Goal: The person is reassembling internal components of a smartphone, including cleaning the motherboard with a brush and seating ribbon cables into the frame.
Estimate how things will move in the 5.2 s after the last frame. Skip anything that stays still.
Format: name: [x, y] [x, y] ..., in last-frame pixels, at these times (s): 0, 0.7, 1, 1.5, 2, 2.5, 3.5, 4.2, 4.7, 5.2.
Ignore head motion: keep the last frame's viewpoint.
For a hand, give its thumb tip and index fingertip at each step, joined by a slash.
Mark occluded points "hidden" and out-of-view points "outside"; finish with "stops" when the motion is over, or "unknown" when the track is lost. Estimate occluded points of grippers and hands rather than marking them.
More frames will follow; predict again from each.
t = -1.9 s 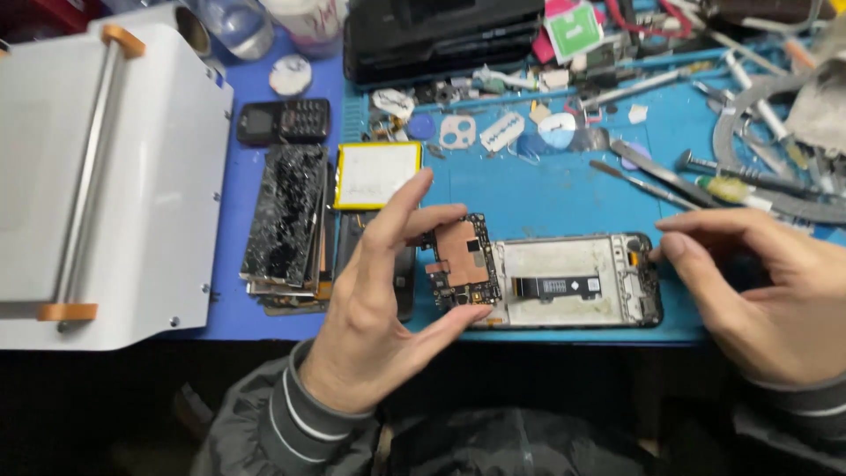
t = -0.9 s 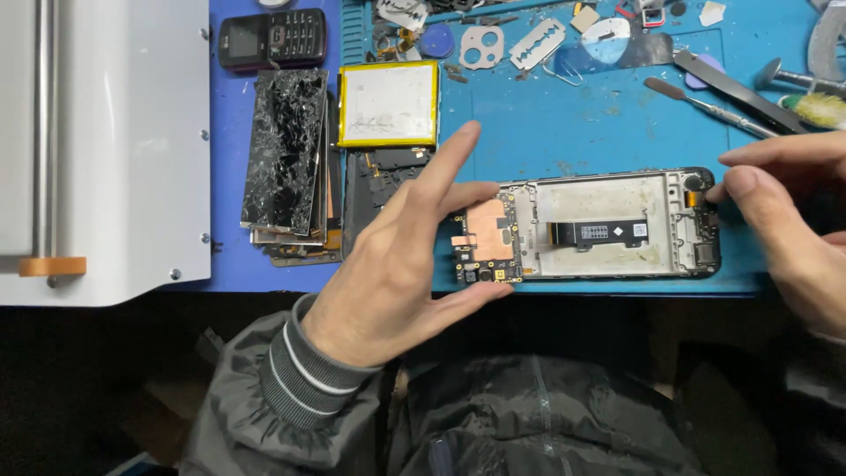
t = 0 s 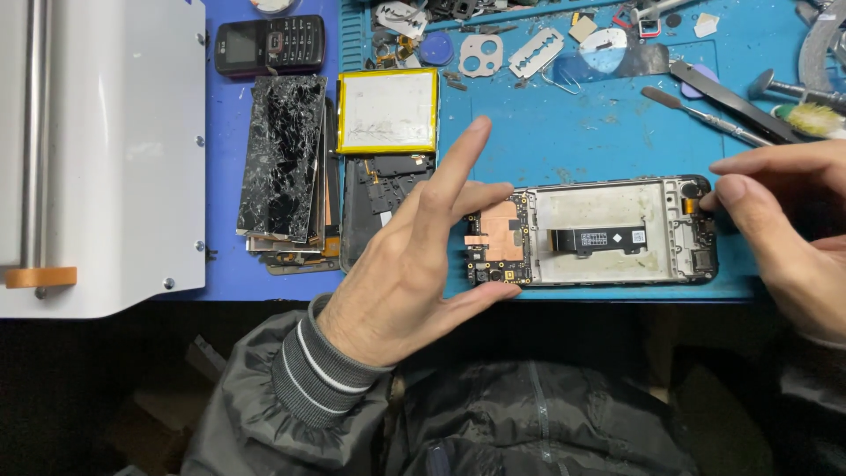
phone motherboard with copper shield: [498, 238] [499, 238] [500, 239] [501, 241] [470, 241] [460, 237] [476, 247] hidden hidden hidden
open smartphone frame: [592, 233] [592, 233] [592, 233] [592, 233] [592, 233] [548, 240] [548, 244] [562, 247] [583, 259] [551, 256]
left hand: [512, 291]/[478, 150] [508, 282]/[487, 153] [501, 284]/[507, 147] [500, 307]/[512, 150] [443, 255]/[430, 171] [476, 275]/[456, 192] [484, 268]/[455, 215] [494, 225]/[472, 251] [523, 243]/[505, 214] [488, 273]/[505, 163]
right hand: [732, 186]/[738, 159] [719, 191]/[729, 167] [722, 194]/[728, 168] [729, 197]/[723, 174] unknown

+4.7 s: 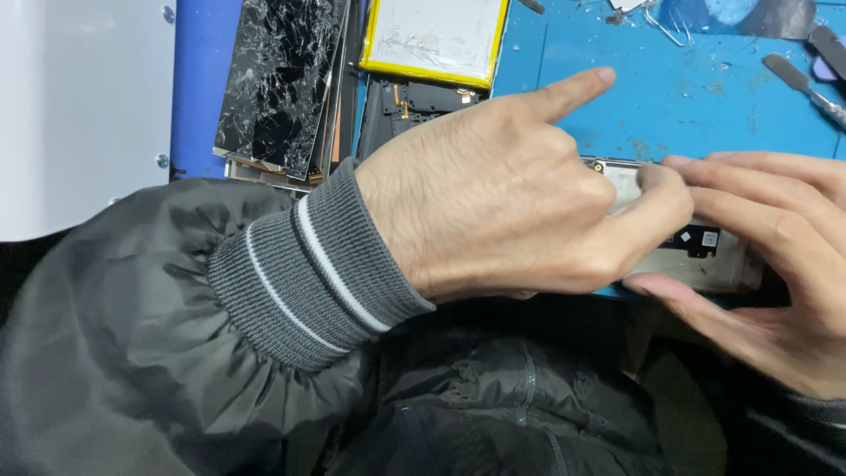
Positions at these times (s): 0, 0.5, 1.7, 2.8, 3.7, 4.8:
phone motherboard with copper shield: hidden hidden [576, 203] [595, 187] [595, 196] [582, 205]
open smartphone frame: [687, 245] [641, 231] [672, 216] [720, 211] [715, 222] [686, 229]
left hand: [648, 220]/[638, 174] [564, 243]/[693, 95] [526, 262]/[539, 248] [537, 279]/[552, 211] [550, 267]/[571, 233] [527, 274]/[540, 252]
right hand: [641, 282]/[677, 189] [644, 281]/[682, 190] [635, 287]/[665, 189] [614, 271]/[610, 213] [624, 274]/[608, 221] [623, 297]/[594, 234]

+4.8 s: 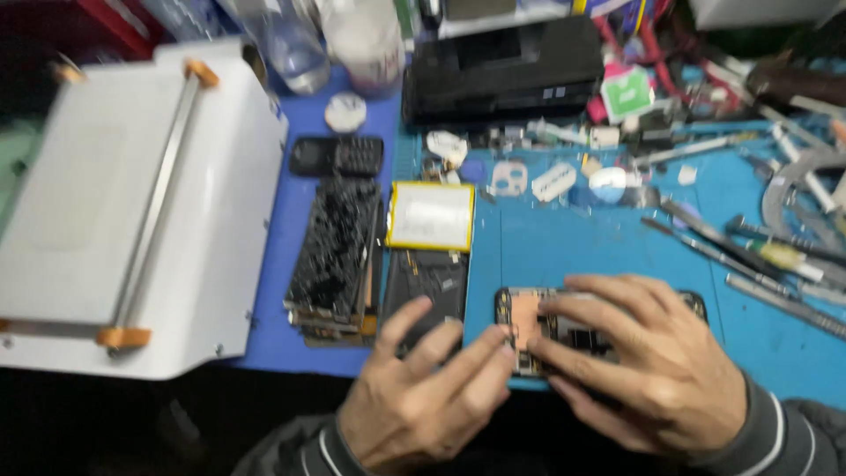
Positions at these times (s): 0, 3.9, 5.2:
phone motherboard with copper shield: [524, 328] [537, 345] [511, 348]
open smartphone frame: [592, 337] [581, 342] [573, 353]
left hand: [500, 377]/[499, 357] [524, 339]/[527, 321] [518, 390]/[512, 339]

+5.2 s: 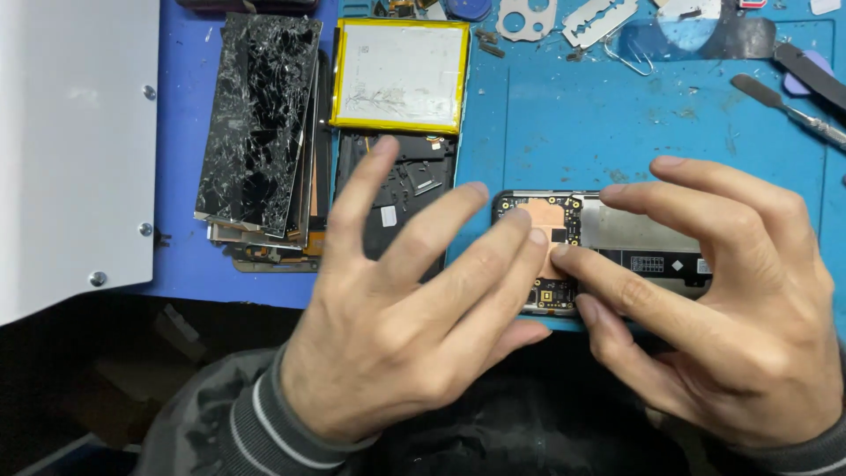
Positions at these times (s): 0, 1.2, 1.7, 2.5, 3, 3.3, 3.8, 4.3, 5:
phone motherboard with copper shield: [547, 251] [491, 243] [509, 231] [537, 237] [517, 213] stops
open smartphone frame: [628, 251] [497, 243] [551, 228] [644, 240] hidden hidden hidden hidden hidden
black ribbon cable with orange end: [650, 266] [687, 284] [765, 264] [744, 274] [729, 232] [673, 218] [670, 221] [671, 229] [708, 222]
blue protective film strip: hidden hidden [754, 266] [721, 275] hidden hidden hidden hidden hidden
left hand: [545, 308]/[542, 233] [521, 315]/[524, 245] [549, 337]/[516, 239] [551, 299]/[528, 238] outside [809, 297]/[815, 260] [792, 300]/[786, 284] [725, 263]/[707, 278] outside
right hand: [599, 292]/[567, 255] [687, 291]/[678, 270] [797, 256]/[805, 164] outside [778, 264]/[777, 214] [722, 249]/[712, 219] [714, 253]/[702, 231] [734, 258]/[719, 231] [746, 259]/[736, 230]

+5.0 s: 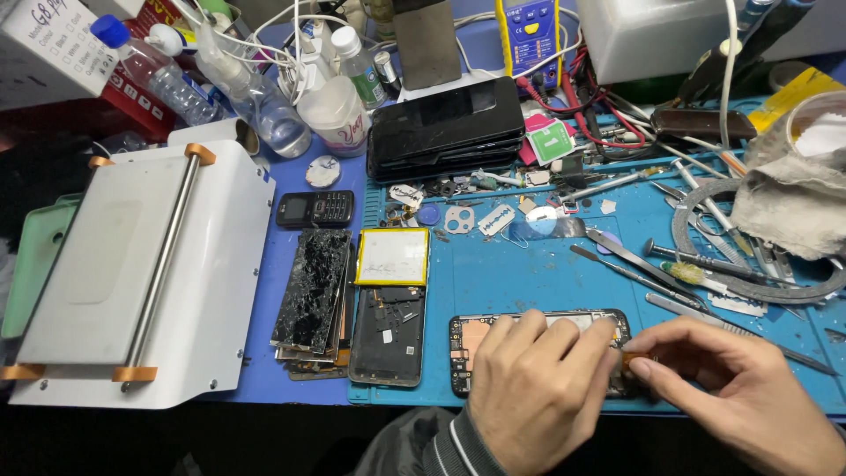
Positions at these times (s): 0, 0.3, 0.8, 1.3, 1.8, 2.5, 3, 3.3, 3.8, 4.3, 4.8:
open smartphone frame: [549, 331] [544, 338] [544, 338] [544, 338] [520, 358] [523, 341] [532, 354] [539, 367] stops
black ribbon cable with orange end: [627, 357] [611, 360] [618, 360] [630, 369] [605, 357] [561, 377] [537, 371] [556, 382] [554, 397] [536, 383] [547, 390]
blue protective film strip: hidden hidden [525, 292] [508, 296] stops
left hand: [608, 350]/[608, 322] [566, 352]/[588, 298] [521, 275]/[506, 280] [514, 354]/[512, 319] [593, 375]/[587, 317] [540, 378]/[546, 348] [508, 377]/[508, 356] [468, 378]/[461, 358] [497, 392]/[487, 373] [520, 411]/[500, 373] [512, 394]/[501, 377]
right hand: [647, 377]/[635, 358] [653, 378]/[639, 361] [660, 378]/[644, 359] [675, 374]/[666, 350] [643, 376]/[635, 328] [569, 402]/[568, 368] [564, 414]/[549, 385] [583, 418]/[549, 390] [583, 425]/[556, 396] [591, 432]/[561, 406] [608, 431]/[590, 418]

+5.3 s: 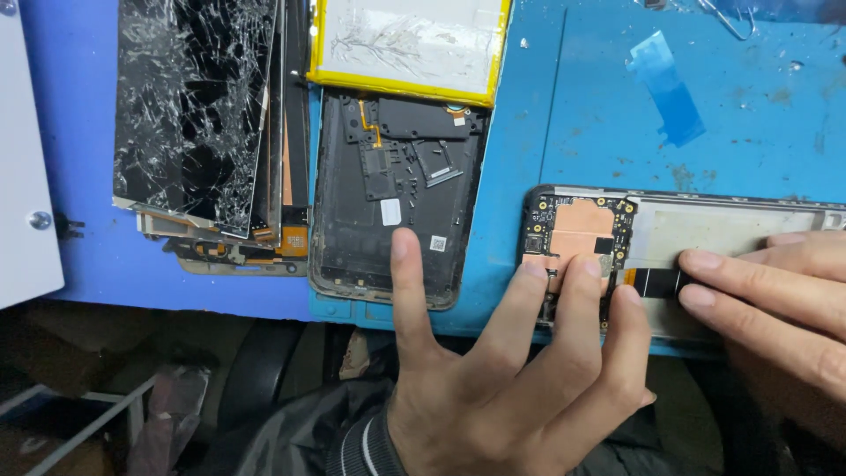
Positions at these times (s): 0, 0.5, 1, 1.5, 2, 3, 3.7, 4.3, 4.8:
left hand: [643, 322]/[630, 297] [647, 321]/[632, 293] [651, 331]/[636, 291] [643, 358]/[635, 287] [664, 352]/[633, 283] [672, 357]/[632, 284] [676, 372]/[630, 286] [665, 347]/[626, 283] [657, 333]/[618, 282]

